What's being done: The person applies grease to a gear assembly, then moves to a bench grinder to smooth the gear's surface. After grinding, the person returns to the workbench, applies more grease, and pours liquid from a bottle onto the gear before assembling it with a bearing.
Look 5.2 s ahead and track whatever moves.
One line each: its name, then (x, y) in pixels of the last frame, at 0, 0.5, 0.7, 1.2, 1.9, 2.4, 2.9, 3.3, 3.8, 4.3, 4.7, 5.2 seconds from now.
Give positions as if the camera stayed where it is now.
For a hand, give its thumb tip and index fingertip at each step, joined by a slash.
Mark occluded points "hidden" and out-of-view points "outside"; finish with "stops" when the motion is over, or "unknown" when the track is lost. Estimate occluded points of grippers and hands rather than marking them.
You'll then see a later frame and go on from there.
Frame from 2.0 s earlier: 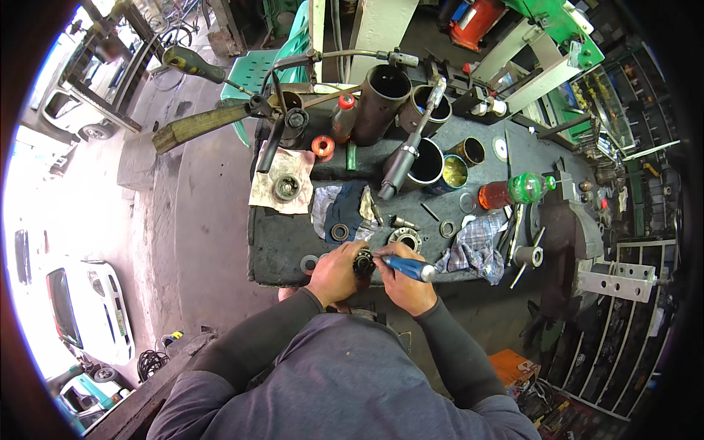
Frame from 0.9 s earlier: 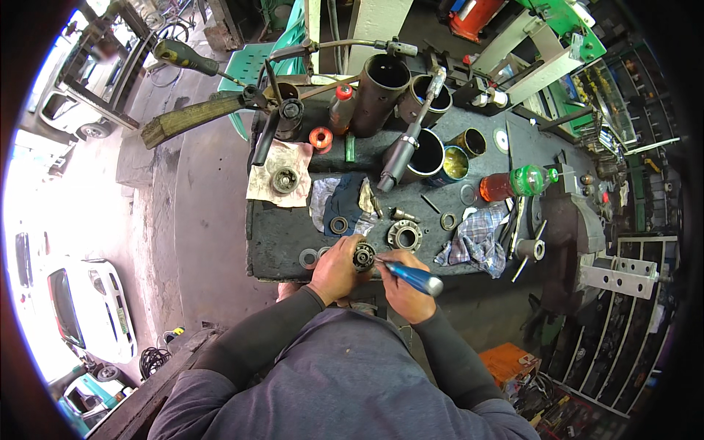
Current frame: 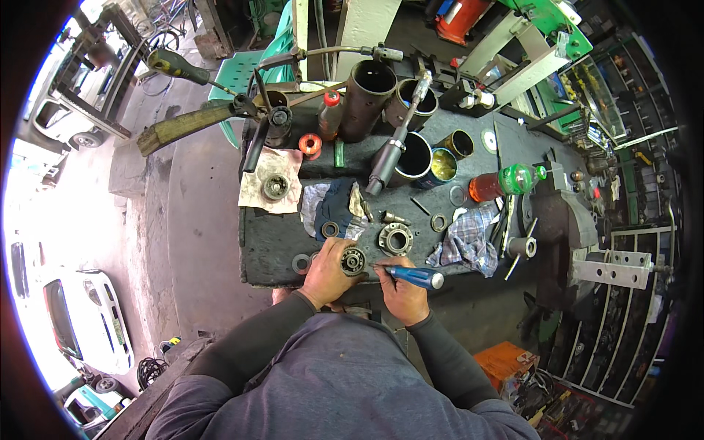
blue-handled screwdriver: (410, 275) (392, 274) (402, 280) (413, 266) (394, 270) (398, 273) (401, 284) (401, 275) (401, 289) (394, 293) (413, 273) (398, 294)
right hand: (376, 269)/(381, 264) (365, 269)/(369, 265) (368, 267)/(373, 262) (375, 266)/(380, 262) (365, 267)/(370, 261) (368, 267)/(370, 262) (365, 269)/(370, 264) (368, 268)/(371, 264) (363, 274)/(367, 268) (359, 276)/(364, 268) (373, 270)/(377, 266) (360, 279)/(366, 270)

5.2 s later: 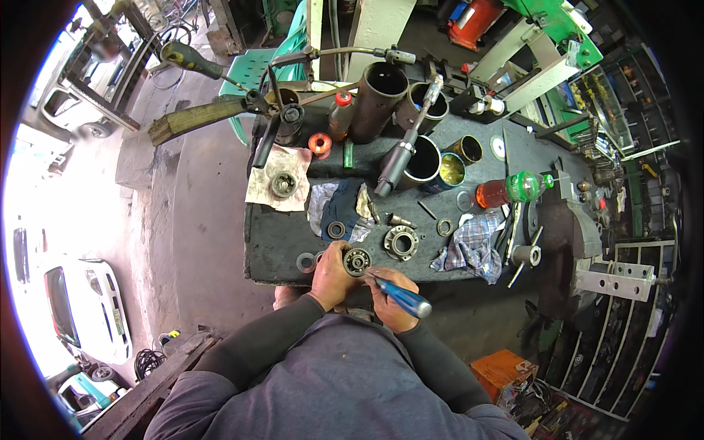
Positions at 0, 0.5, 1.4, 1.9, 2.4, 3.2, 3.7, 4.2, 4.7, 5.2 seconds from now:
metal gear assembly with bearing: (356, 261) (355, 260) (336, 242) (349, 254) (340, 260) (347, 255) (388, 277) (388, 284) (389, 286) (388, 276)
blue-handled screwdriver: (401, 296) (432, 257) (447, 219) stops
green-labelled plastic bottle of reddish liquid: (512, 189) (512, 189) (512, 189) (512, 189) (512, 189) (532, 220) (506, 266) (514, 258) stops
small round metal plug: hidden hidden (365, 258) (420, 207) stops
left hand: (362, 272)/(346, 247) (365, 273)/(349, 241) (355, 258)/(336, 226) (358, 270)/(345, 236) (349, 278)/(341, 247) (352, 281)/(347, 235) (380, 300)/(397, 255) (380, 310)/(401, 264) (380, 310)/(401, 264) (386, 301)/(396, 255)
right hand: (364, 280)/(370, 272) (393, 262)/(399, 262) (360, 265)/(364, 257) (409, 207)/(415, 202) (437, 237)/(460, 222) (507, 221)/(536, 210) (511, 269)/(507, 248) (512, 264)/(506, 243) (516, 261)/(509, 240) (518, 262)/(513, 242)

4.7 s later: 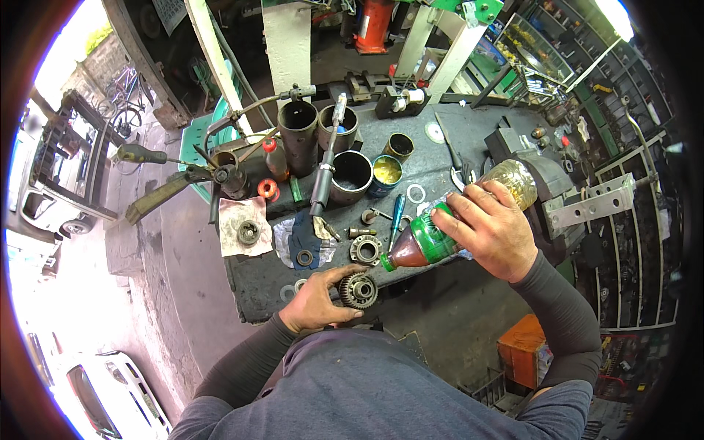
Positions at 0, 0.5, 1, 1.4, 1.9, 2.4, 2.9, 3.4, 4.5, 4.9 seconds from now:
metal gear assembly with bearing: (357, 290) (355, 283) (354, 280) (349, 278) (347, 278) (349, 275) (352, 273) (353, 273) (357, 276) (357, 277)
green-labelled plastic bottle of reddish liquid: (454, 225) (461, 224) (468, 223) (473, 228) (482, 225) (486, 236) (481, 243) stops
left hand: (356, 313)/(362, 268) (360, 305)/(356, 262) (360, 302)/(354, 259) (358, 300)/(349, 258) (357, 303)/(347, 256) (359, 301)/(346, 253) (360, 297)/(348, 254) (363, 295)/(348, 253) stops
right hand: (459, 228)/(441, 212) (464, 228)/(448, 212) (463, 230)/(452, 212) (467, 234)/(456, 215) (469, 231)/(458, 215) (469, 243)/(463, 227) (464, 250)/(458, 233) stops

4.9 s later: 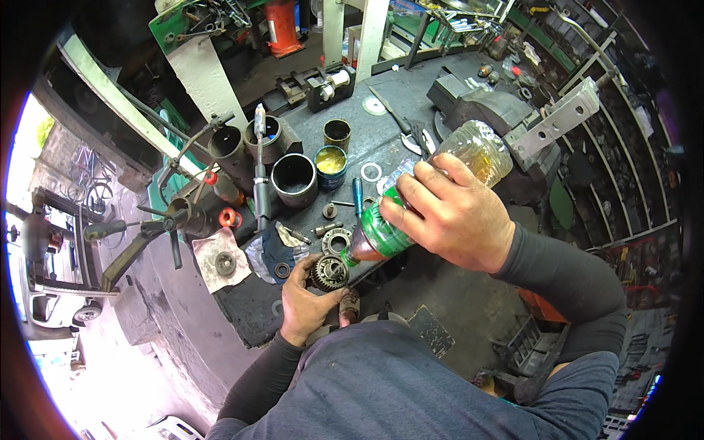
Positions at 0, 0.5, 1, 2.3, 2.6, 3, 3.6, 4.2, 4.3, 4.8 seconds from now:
metal gear assembly with bearing: (330, 274) (335, 277) (316, 282) (301, 287) (296, 289) (296, 293) (290, 308) (301, 274) (300, 272) (306, 268)
green-labelled plastic bottle of reddish liquid: (419, 202) (421, 204) (411, 217) (373, 106) stops
left hand: (345, 292)/(317, 255) (348, 298)/(324, 258) (336, 298)/(310, 263) (317, 299)/(293, 273) (312, 302)/(285, 274) (312, 308)/(285, 280) (306, 321)/(281, 294) (316, 293)/(290, 258) (316, 290)/(289, 255) (321, 285)/(297, 252)
right hand: (408, 217)/(397, 196) (414, 214)/(401, 196) (417, 239)/(413, 196) (374, 186)/(377, 168) (366, 220)/(363, 199) (355, 165)/(339, 154) (351, 158)/(334, 155) (348, 253)/(309, 242) (343, 266)/(305, 255) (344, 285)/(320, 249)

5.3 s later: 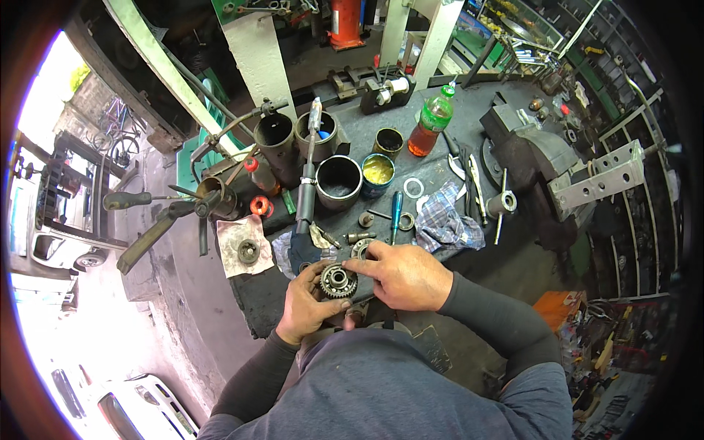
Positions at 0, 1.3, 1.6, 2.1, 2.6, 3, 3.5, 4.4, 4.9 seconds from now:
metal gear assembly with bearing: (338, 280) (349, 282) (351, 282) (347, 290) (354, 289) (341, 281) (348, 284) (350, 286) (334, 281)
left hand: (350, 303)/(336, 263) (362, 300)/(341, 264) (363, 301)/(342, 265) (356, 314)/(343, 269) (364, 310)/(346, 273) (358, 300)/(336, 262) (364, 299)/(343, 266) (359, 303)/(346, 266) (351, 297)/(329, 261)
right hand: (378, 284)/(352, 264) (374, 316)/(362, 265) (382, 312)/(371, 266) (399, 291)/(365, 264) (389, 308)/(370, 292) (372, 320)/(361, 269) (382, 315)/(369, 272) (380, 310)/(376, 297) (381, 310)/(357, 274)

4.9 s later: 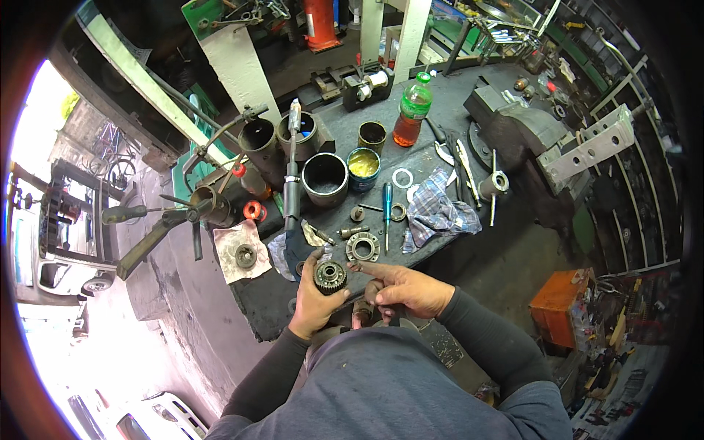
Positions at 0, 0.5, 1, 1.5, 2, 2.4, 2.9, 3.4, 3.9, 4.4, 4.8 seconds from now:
metal gear assembly with bearing: (330, 276) (340, 277) (340, 278) (336, 275) (332, 276) (350, 293) (335, 268) stops
left hand: (348, 291)/(324, 257) (355, 292)/(332, 259) (356, 289)/(332, 260) (352, 285)/(330, 256) (348, 294)/(332, 257) (356, 312)/(355, 268) (352, 285)/(333, 250) (356, 279)/(338, 250) (348, 278)/(330, 249) (351, 281)/(331, 250) (354, 275)/(335, 253)
right hand: (375, 299)/(351, 267) (366, 318)/(352, 262) (390, 302)/(371, 267) (365, 309)/(345, 285) (375, 310)/(343, 284) (382, 306)/(348, 281) (377, 304)/(360, 267) (372, 304)/(353, 275) (365, 307)/(356, 259) (369, 311)/(352, 264) (364, 311)/(364, 268)

